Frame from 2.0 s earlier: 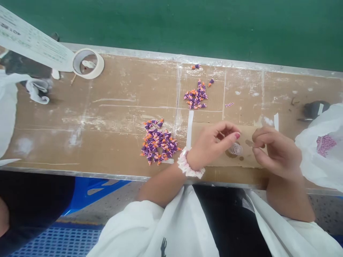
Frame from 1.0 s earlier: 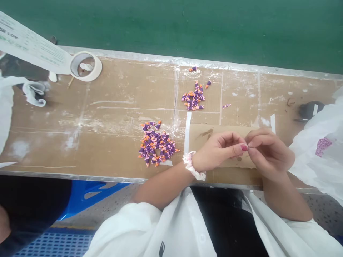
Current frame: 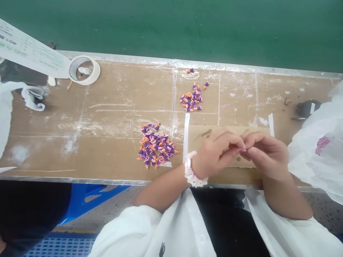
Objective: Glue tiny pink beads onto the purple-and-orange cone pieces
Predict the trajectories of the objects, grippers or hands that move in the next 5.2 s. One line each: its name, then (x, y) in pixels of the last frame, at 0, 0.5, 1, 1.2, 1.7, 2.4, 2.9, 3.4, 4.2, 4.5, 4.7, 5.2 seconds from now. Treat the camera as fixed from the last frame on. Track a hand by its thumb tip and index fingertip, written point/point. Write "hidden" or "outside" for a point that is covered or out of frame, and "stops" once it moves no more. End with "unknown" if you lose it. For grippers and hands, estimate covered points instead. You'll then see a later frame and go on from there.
purple-and-orange cone piece: hidden hidden hidden hidden hidden (216, 115) (228, 134) (238, 146) (238, 148) (239, 150) (224, 130) hidden
tiny pink bead: (246, 149) (246, 150) (249, 153) hidden hidden hidden hidden (244, 148) (242, 151) (243, 152) (227, 131) hidden
left hand: (244, 151)/(244, 153) (251, 156)/(239, 153) (254, 159)/(244, 156) (241, 140)/(237, 136) (160, 129)/(155, 133) (220, 119)/(210, 130) (232, 135)/(225, 137) (243, 144)/(235, 143) (246, 146)/(234, 144) (246, 148)/(234, 144) (226, 127)/(217, 128) (213, 111)/(209, 110)
right hand: (246, 150)/(246, 152) (242, 153)/(247, 155) (246, 153)/(252, 157) (255, 152)/(262, 154) (245, 153)/(250, 157) (235, 150)/(245, 154) (245, 148)/(249, 154) (243, 150)/(249, 154) (242, 151)/(245, 156) (244, 155)/(248, 153) (274, 136)/(264, 137) (294, 117)/(276, 131)

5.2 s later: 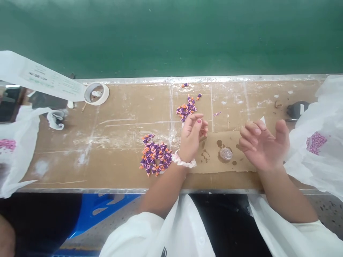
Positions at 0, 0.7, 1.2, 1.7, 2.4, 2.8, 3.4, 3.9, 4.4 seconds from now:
left hand: (203, 119)/(201, 118) (204, 120)/(204, 123) (247, 166)/(241, 167) (242, 164)/(234, 171) (237, 162)/(235, 160) (231, 160)/(233, 165) (235, 164)/(237, 169) (236, 163)/(237, 167) (242, 166)/(242, 172)
right hand: (276, 119)/(263, 133) (263, 142)/(268, 141) (250, 160)/(262, 154) (241, 166)/(254, 162) (239, 164)/(250, 163) unknown

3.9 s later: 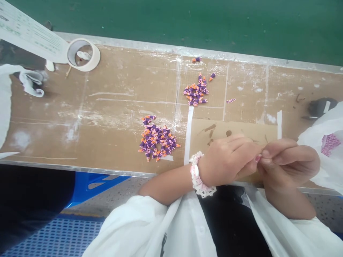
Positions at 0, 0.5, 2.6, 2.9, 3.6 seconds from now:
left hand: (257, 159)/(256, 163) (266, 164)/(263, 170) (268, 167)/(258, 169) (263, 160)/(253, 167) (266, 161)/(249, 169)
right hand: (255, 159)/(274, 165) (266, 163)/(284, 166) (260, 164)/(281, 178) (253, 165)/(278, 175) (264, 164)/(286, 176)

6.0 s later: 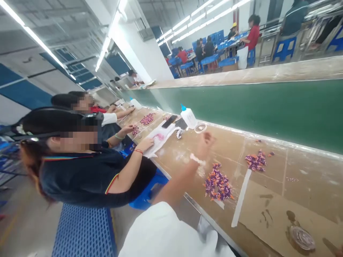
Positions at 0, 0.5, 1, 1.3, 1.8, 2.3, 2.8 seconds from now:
white glue bottle with blue nozzle: (189, 119) (195, 121) (208, 125) (319, 228) outside outside outside

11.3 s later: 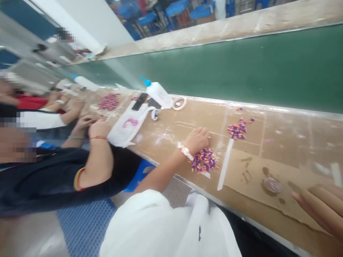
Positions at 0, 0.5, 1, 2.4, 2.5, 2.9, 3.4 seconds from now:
left hand: (208, 138)/(206, 140) (280, 193)/(275, 182) (268, 162)/(265, 163) (265, 160)/(261, 164) (269, 166)/(266, 171) (277, 179)/(275, 187) (283, 182)/(276, 189)

